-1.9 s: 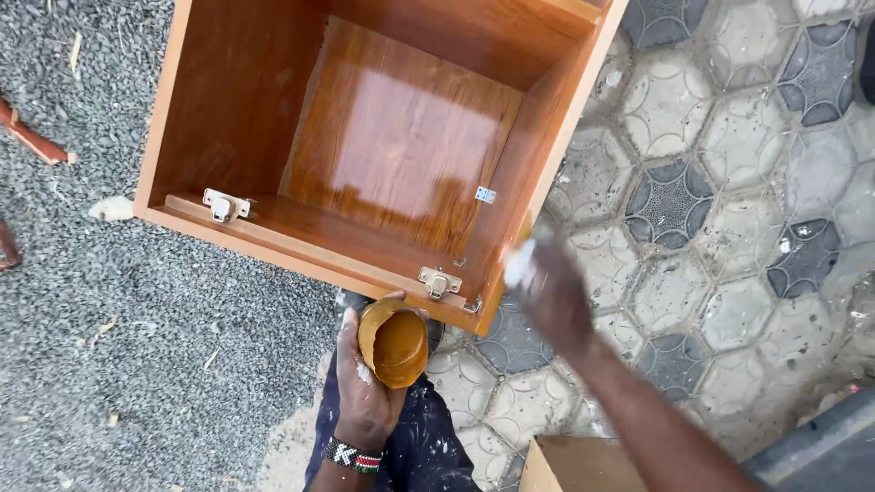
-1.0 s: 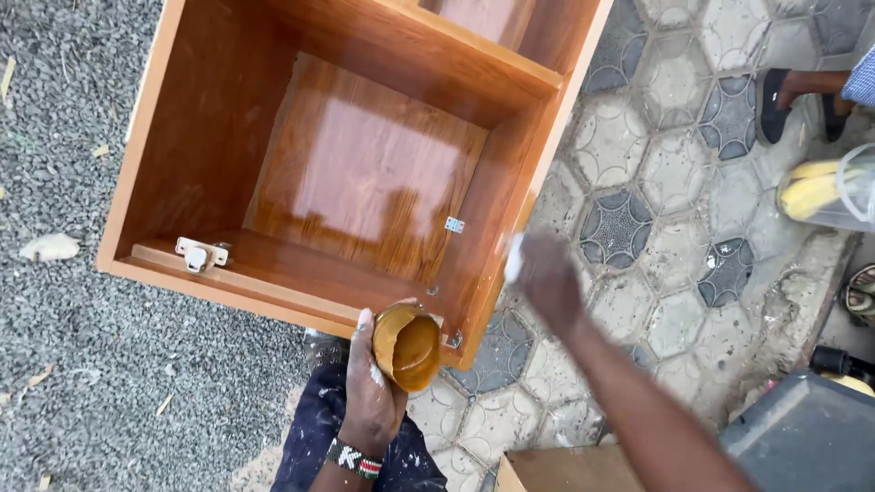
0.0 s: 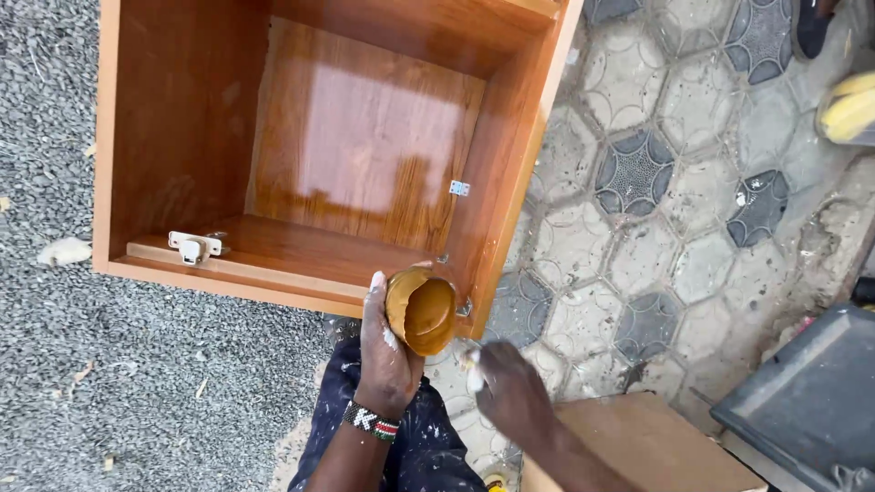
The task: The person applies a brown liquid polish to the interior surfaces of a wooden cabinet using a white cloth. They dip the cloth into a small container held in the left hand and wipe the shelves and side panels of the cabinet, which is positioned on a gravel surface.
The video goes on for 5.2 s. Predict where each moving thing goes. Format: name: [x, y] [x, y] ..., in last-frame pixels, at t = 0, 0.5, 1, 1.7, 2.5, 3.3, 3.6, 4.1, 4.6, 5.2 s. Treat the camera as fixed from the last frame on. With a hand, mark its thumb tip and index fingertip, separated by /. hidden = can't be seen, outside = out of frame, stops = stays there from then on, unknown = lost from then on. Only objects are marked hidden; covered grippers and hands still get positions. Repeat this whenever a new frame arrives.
small cut plastic container of brown polish: [421, 312] [427, 314] [405, 306] [438, 313] [436, 295] [474, 197] [494, 174] [489, 165] [499, 203] [527, 189]
white cloth with polish-stained applicator: [473, 369] [455, 382] [483, 351] [467, 335] [495, 316] [586, 154] [552, 154] [527, 224] [526, 210] [583, 13]
left hand: [378, 283]/[409, 272] [385, 276]/[424, 263] [365, 269]/[409, 260] [401, 282]/[420, 269] [399, 259]/[432, 257] [425, 177]/[461, 156] [439, 161]/[471, 128] [432, 170]/[464, 127] [440, 206]/[473, 162] [450, 188]/[489, 138]
right hand: [495, 372]/[469, 344] [463, 383]/[464, 356] [474, 356]/[481, 335] [458, 340]/[464, 322] [485, 310]/[480, 302] [582, 141]/[574, 132] [546, 147]/[544, 125] [546, 200]/[534, 194] [555, 188]/[547, 196] [587, 32]/[564, 25]

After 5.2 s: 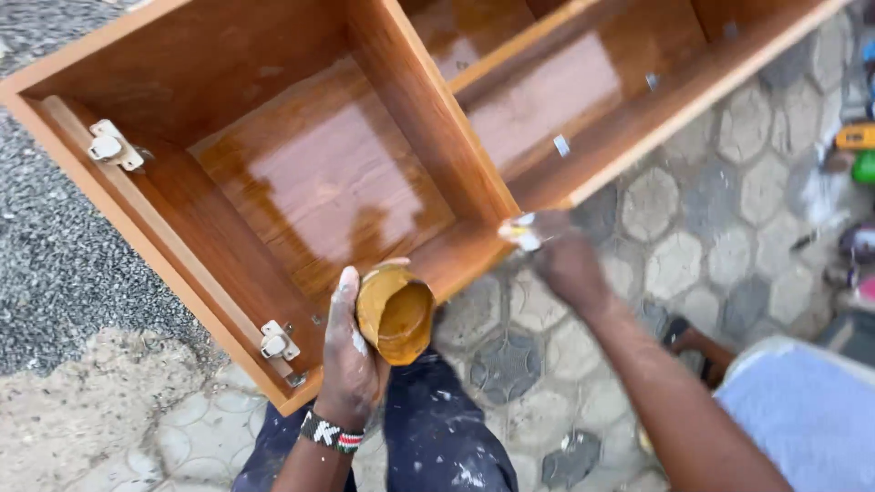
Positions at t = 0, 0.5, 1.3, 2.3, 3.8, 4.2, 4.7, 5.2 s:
small cut plastic container of brown polish: [396, 314] [448, 245] [544, 211] [624, 199] [625, 201] [619, 200] [539, 196] [499, 187]
white cloth with polish-stained applicator: [520, 232] [510, 201] [640, 156] [656, 208] [683, 233] [652, 249] [632, 188] [641, 147]
left hand: [344, 270]/[400, 259] [404, 239]/[427, 214] [495, 180]/[541, 165] [593, 169]/[624, 165] [593, 169]/[614, 170] [589, 170]/[607, 168] [505, 170]/[527, 160] [465, 162]/[487, 151]
right hand: [514, 245]/[505, 229] [513, 215]/[514, 208] [619, 165]/[621, 161] [656, 209]/[652, 186] [678, 225]/[666, 222] [648, 237]/[639, 234] [626, 189]/[624, 186] [633, 162]/[640, 156]

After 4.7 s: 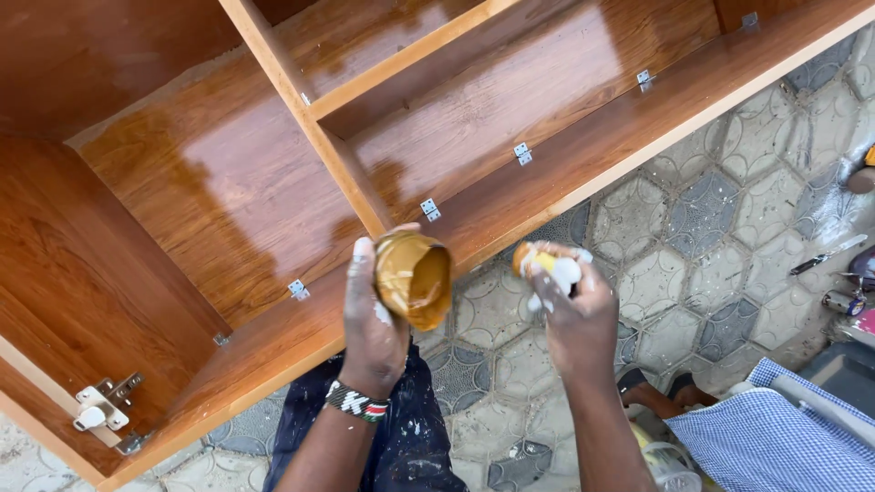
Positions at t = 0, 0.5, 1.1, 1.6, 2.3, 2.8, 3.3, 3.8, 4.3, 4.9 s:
small cut plastic container of brown polish: [413, 279] [355, 269] [324, 287] [365, 301] [443, 277] [505, 255] [613, 201] [722, 193] [758, 181] [745, 177]
white cloth with polish-stained applicator: [547, 268] [579, 204] [604, 184] [450, 288] [630, 161] [686, 129] [664, 270] [815, 209] [792, 200] [798, 231]
left hand: [365, 246]/[407, 228] [302, 239]/[343, 219] [253, 246]/[337, 227] [311, 250]/[389, 246] [401, 222]/[468, 225] [466, 191]/[529, 199] [570, 161]/[621, 155] [679, 151]/[707, 147] [719, 143]/[754, 137] [701, 143]/[732, 154]
right hand: [536, 271]/[540, 261] [567, 222]/[577, 215] [585, 208]/[595, 193] [476, 302]/[462, 305] [626, 184]/[634, 163] [676, 145]/[690, 128] [658, 260]/[652, 256] [812, 220]/[818, 191] [784, 212]/[790, 170] [808, 223]/[772, 211]

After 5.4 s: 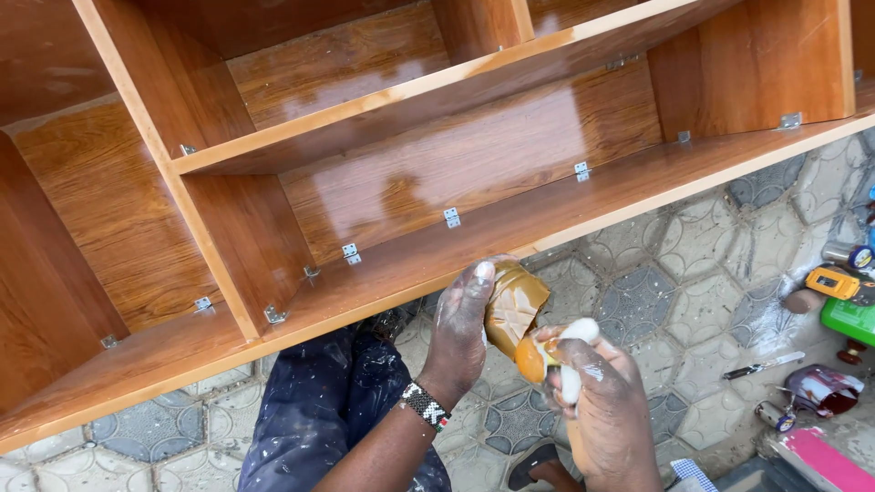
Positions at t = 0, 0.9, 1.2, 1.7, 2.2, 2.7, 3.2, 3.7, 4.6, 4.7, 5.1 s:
small cut plastic container of brown polish: [514, 307] [417, 275] [368, 257] [352, 248] [381, 252] [424, 258] [426, 253] [439, 257] [459, 269] [459, 263] [459, 229]
white cloth with polish-stained applicator: [561, 355] [538, 311] [477, 280] [474, 277] [633, 213] [582, 233] [552, 255] [510, 287] [513, 317] [504, 318] [526, 269]
left hand: [485, 269]/[517, 263] [378, 237]/[425, 232] [325, 218]/[369, 209] [305, 205]/[369, 201] [339, 202]/[400, 205] [391, 205]/[442, 213] [392, 199]/[447, 211] [404, 206]/[456, 218] [422, 220]/[473, 226] [423, 217]/[470, 220] [420, 186]/[467, 188]
right hand: [561, 342]/[550, 338] [531, 301]/[531, 292] [455, 286]/[469, 274] [450, 288]/[469, 273] [613, 218]/[628, 214] [582, 241]/[580, 244] [386, 328]/[386, 316] [511, 300]/[532, 266] [516, 313]/[519, 291] [505, 314]/[508, 294] [523, 266]/[514, 259]

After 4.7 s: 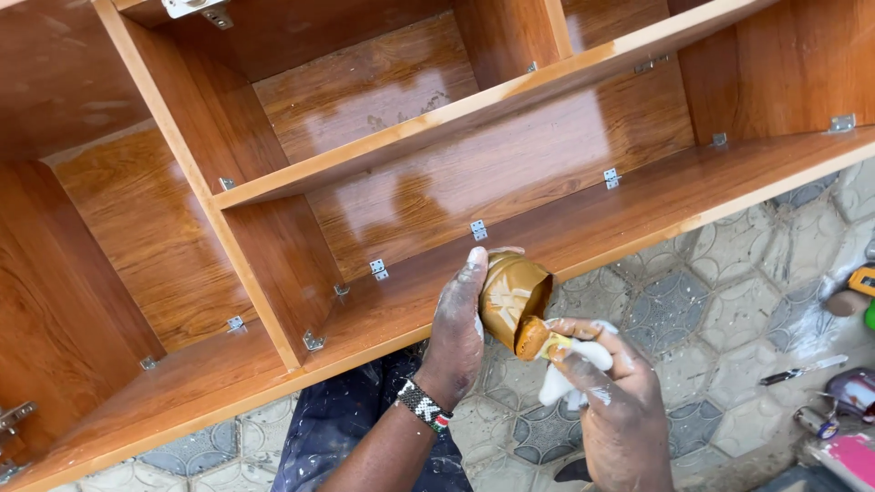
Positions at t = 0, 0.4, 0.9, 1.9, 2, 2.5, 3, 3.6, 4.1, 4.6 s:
small cut plastic container of brown polish: [514, 301] [513, 266] [527, 226] [366, 238] [354, 232] [349, 238] [369, 234] [408, 221] [477, 198] [484, 193]
white cloth with polish-stained applicator: [561, 355] [584, 305] [604, 268] [532, 92] [379, 155] [448, 110] [517, 88] [395, 134] [589, 68] [630, 25]
left hand: [477, 255]/[523, 254] [473, 224]/[519, 222] [477, 197]/[514, 180] [322, 227]/[346, 225] [314, 229]/[337, 225] [310, 246]/[332, 225] [332, 234]/[357, 207] [383, 207]/[405, 184] [434, 182]/[464, 169] [446, 179]/[482, 161]
right hand: [562, 353]/[562, 328] [582, 304]/[568, 293] [595, 250]/[579, 245] [497, 85]/[511, 89] [384, 147]/[394, 144] [432, 121]/[437, 120] [497, 94]/[501, 84] [407, 146]/[408, 123] [573, 63]/[576, 47] [610, 45]/[618, 59]

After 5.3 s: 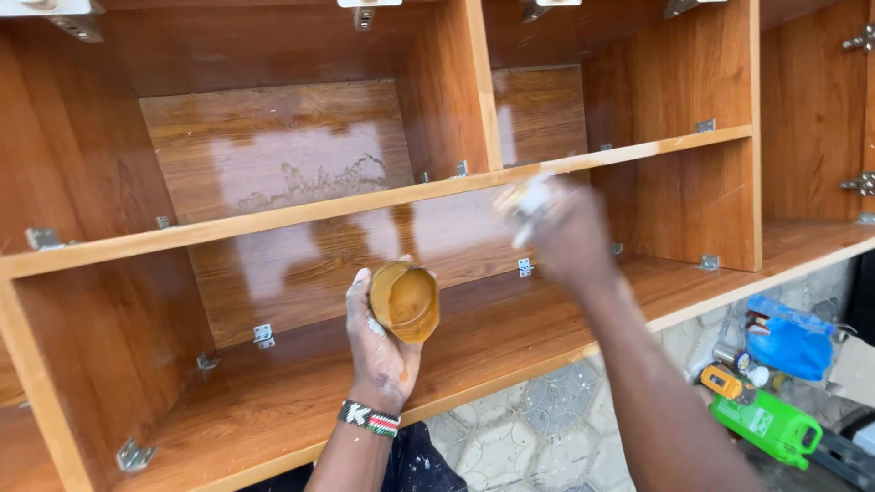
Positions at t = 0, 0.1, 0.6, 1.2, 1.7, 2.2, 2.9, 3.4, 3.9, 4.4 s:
small cut plastic container of brown polish: [405, 301] [415, 296] [434, 302] [442, 303] [452, 303] [436, 270] [392, 273] [377, 278] [465, 270] [580, 262]
white cloth with polish-stained applicator: [526, 205] [477, 250] [457, 313] [492, 338] [513, 336] [538, 177] [484, 181] [378, 203] [543, 166] [727, 179]
left hand: [372, 265]/[392, 266] [379, 267]/[399, 268] [399, 271]/[433, 267] [403, 274]/[430, 262] [416, 270]/[441, 267] [400, 244]/[419, 240] [358, 242]/[379, 247] [370, 235]/[398, 235] [441, 232]/[455, 237] [556, 232]/[569, 224]
right hand: [533, 199]/[530, 208] [476, 257]/[476, 258] [459, 314]/[456, 291] [486, 326]/[482, 317] [501, 315]/[494, 315] [515, 176]/[524, 178] [478, 188]/[493, 168] [377, 214]/[384, 202] [558, 164]/[556, 161] [735, 185]/[727, 171]

